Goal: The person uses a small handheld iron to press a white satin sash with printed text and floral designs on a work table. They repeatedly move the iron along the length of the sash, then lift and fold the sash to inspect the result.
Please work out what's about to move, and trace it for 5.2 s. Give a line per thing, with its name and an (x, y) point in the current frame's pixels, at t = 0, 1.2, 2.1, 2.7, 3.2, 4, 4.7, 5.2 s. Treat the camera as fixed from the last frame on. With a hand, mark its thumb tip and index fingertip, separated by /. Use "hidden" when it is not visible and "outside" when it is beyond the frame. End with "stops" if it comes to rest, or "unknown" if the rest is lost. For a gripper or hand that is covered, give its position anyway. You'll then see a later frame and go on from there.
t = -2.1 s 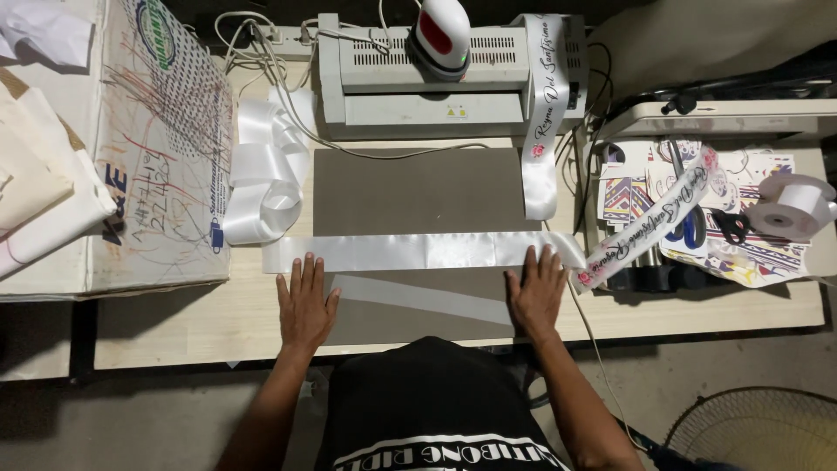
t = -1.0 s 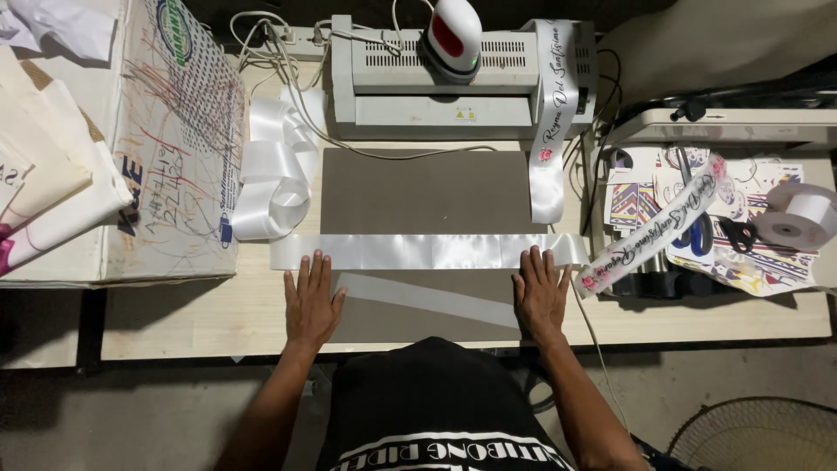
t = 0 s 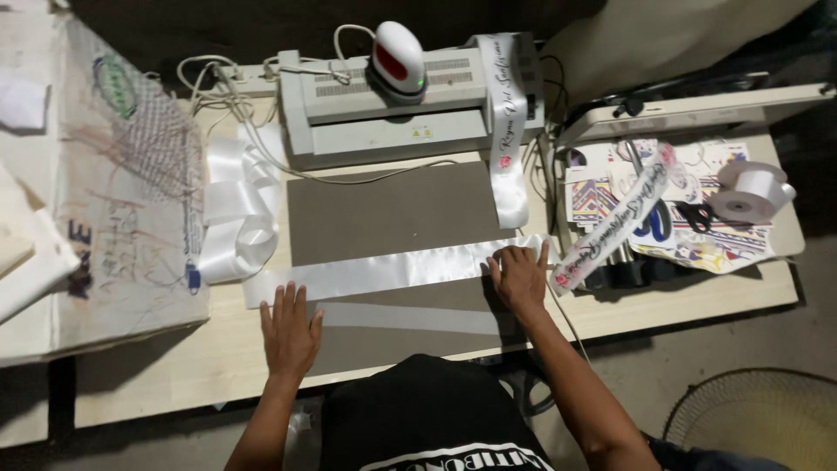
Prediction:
clear transfer strip printed Reyna Del Santisimo Rosario: (621, 222) (624, 220) (474, 288) (395, 283) (397, 270) stops
left hand: (319, 311)/(301, 288) (399, 301)/(390, 278) (424, 267)/(442, 255) (308, 282)/(310, 277) (305, 284)/(304, 284) stops
right hand: (491, 259)/(499, 257) (613, 212)/(644, 189) (494, 316)/(461, 284) (488, 289)/(491, 288) (492, 259)/(490, 266) (490, 253)/(497, 258) stops

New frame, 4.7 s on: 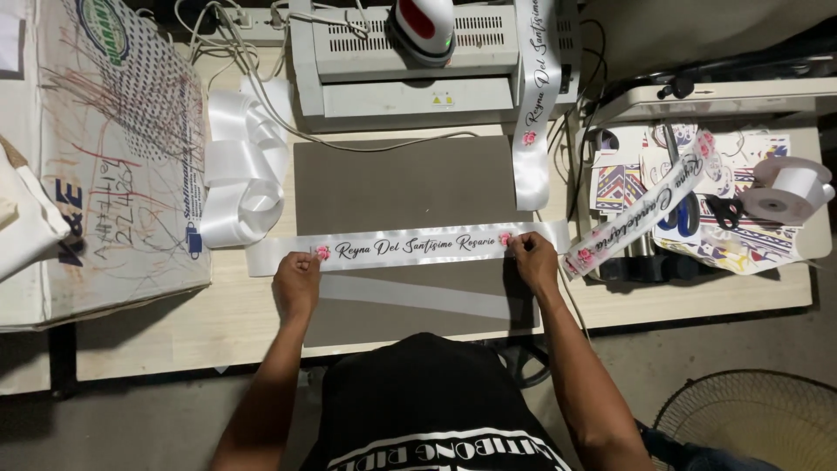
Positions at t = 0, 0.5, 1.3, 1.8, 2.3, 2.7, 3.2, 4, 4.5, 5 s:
left hand: (319, 256)/(311, 263) (318, 256)/(311, 262) (318, 256)/(311, 261) (320, 255)/(311, 261) (321, 256)/(306, 257) (345, 290)/(331, 266) (359, 297)/(341, 266) stops
right hand: (512, 238)/(518, 244) (510, 237)/(517, 243) (511, 237)/(518, 242) (510, 237)/(517, 243) (509, 240)/(524, 236) (495, 276)/(506, 252) (485, 278)/(499, 250) stops

